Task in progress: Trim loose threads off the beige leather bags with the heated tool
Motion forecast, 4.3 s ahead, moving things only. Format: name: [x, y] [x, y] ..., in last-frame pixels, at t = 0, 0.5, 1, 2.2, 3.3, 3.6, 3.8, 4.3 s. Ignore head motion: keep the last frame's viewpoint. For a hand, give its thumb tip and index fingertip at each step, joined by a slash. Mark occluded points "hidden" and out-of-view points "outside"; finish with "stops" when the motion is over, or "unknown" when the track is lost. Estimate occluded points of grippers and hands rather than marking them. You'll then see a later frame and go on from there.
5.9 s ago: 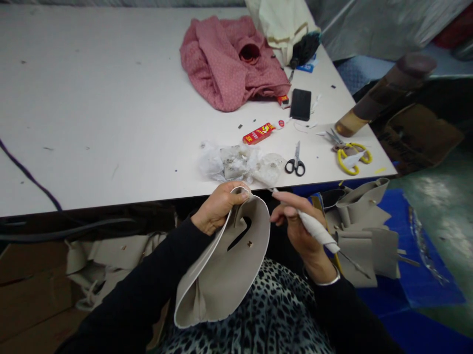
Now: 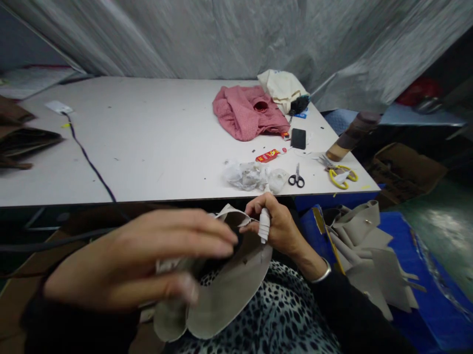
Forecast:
white heated trimming tool: [265, 222] [274, 215] [313, 190] [307, 184] [311, 177] [305, 178] [304, 181] [306, 176]
beige leather bag: [225, 285] [228, 268] [235, 232] [248, 229] [236, 218] [247, 225] [246, 224] [242, 220]
right hand: [238, 227]/[255, 216] [255, 207]/[267, 208] [299, 181]/[292, 179] [291, 179]/[286, 187] [298, 172]/[293, 179] [289, 175]/[287, 180] [287, 178]/[285, 181] [286, 173]/[282, 181]

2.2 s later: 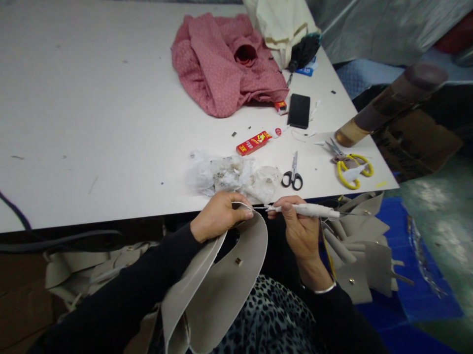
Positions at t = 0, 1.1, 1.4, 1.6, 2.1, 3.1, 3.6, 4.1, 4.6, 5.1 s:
white heated trimming tool: [310, 209] [317, 195] [306, 192] [304, 198] [310, 205] [291, 241] [253, 266] [233, 284] [240, 299] [237, 291]
beige leather bag: [216, 285] [190, 284] [213, 284] [211, 284] [200, 287] [212, 271] [218, 263] [217, 337] outside outside
left hand: [254, 215]/[252, 214] [240, 201]/[233, 198] [244, 205]/[236, 203] [244, 207]/[238, 203] [251, 213]/[244, 208] unknown
right hand: [285, 201]/[277, 207] [296, 185]/[288, 191] [282, 187]/[279, 191] [278, 193]/[276, 194] [277, 198]/[270, 206] [261, 241]/[255, 241] [222, 275]/[234, 243] [200, 295]/[215, 271] [210, 298]/[221, 285] [214, 286]/[223, 275]

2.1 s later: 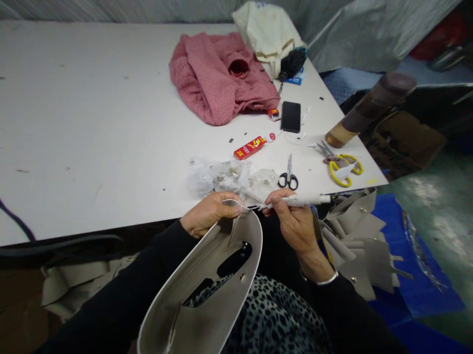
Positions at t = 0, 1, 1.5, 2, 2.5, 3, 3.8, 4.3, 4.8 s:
white heated trimming tool: [303, 201] [288, 234] [255, 261] [236, 279] [244, 291] [241, 285] [249, 251] outside [204, 341]
beige leather bag: [205, 283] [216, 267] [221, 259] [223, 332] outside outside [198, 304] outside outside
right hand: [273, 196]/[268, 204] [260, 234]/[255, 237] [226, 268]/[235, 241] [206, 290]/[218, 268] [215, 291]/[225, 280] [219, 280]/[226, 271] [237, 246]/[242, 250] outside outside/[168, 317]

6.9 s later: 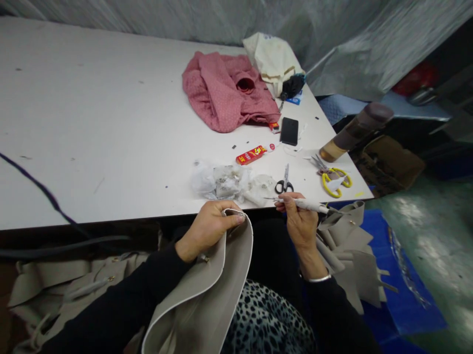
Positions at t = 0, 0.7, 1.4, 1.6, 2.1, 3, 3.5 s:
white heated trimming tool: [307, 205] [299, 204] [298, 208] [288, 197] [303, 198] [294, 201] [288, 202]
beige leather bag: [203, 293] [218, 277] [220, 284] [217, 286] [209, 281] [205, 287] [205, 290]
left hand: [245, 219]/[242, 221] [251, 214]/[249, 217] [254, 219]/[253, 220] [257, 227]/[255, 229] [244, 210]/[241, 213] [245, 216]/[241, 215] [247, 219]/[242, 217]
right hand: [285, 195]/[280, 198] [277, 197]/[274, 199] [275, 202]/[269, 211] [268, 199]/[266, 216] [285, 189]/[279, 195] [269, 197]/[263, 209] [263, 201]/[258, 210]

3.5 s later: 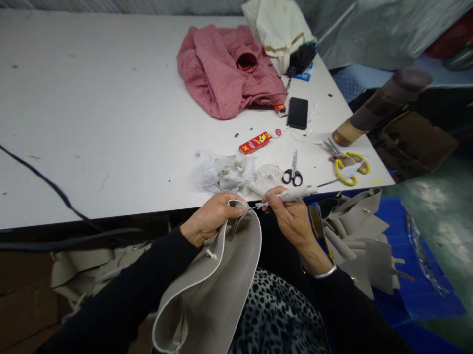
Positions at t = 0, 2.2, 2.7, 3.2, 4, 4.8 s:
white heated trimming tool: [296, 194] [291, 291] [272, 269] [282, 331] [280, 306] [262, 265]
beige leather bag: [211, 285] [168, 314] [191, 331] [191, 298] [188, 322] [186, 335]
left hand: [251, 212]/[246, 210] [110, 324]/[98, 339] outside unknown
right hand: [268, 193]/[263, 203] [264, 284]/[275, 268] [252, 264]/[270, 259] [257, 306]/[272, 308] [245, 294]/[263, 284] [241, 255]/[252, 249]

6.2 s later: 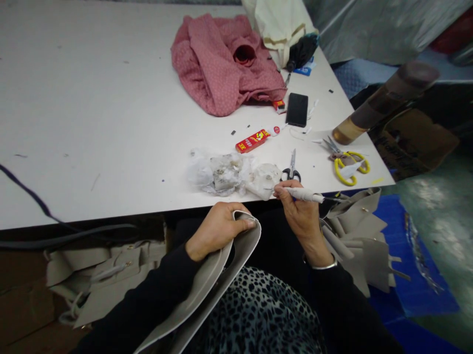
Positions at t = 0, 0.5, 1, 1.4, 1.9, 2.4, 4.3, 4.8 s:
white heated trimming tool: [302, 194] [314, 221] [310, 218] [302, 209] [299, 204] [306, 254] hidden hidden
beige leather bag: [207, 285] [210, 289] [209, 292] [208, 293] [209, 302] [203, 324] hidden hidden
left hand: [255, 223]/[253, 223] [258, 227]/[255, 225] [259, 229]/[256, 228] [258, 231]/[253, 230] [261, 242]/[256, 239] [257, 253]/[254, 249] unknown
right hand: [277, 188]/[275, 191] [285, 211]/[277, 218] [280, 211]/[274, 221] [272, 207]/[267, 218] [276, 203]/[272, 224] [284, 230]/[274, 217] unknown

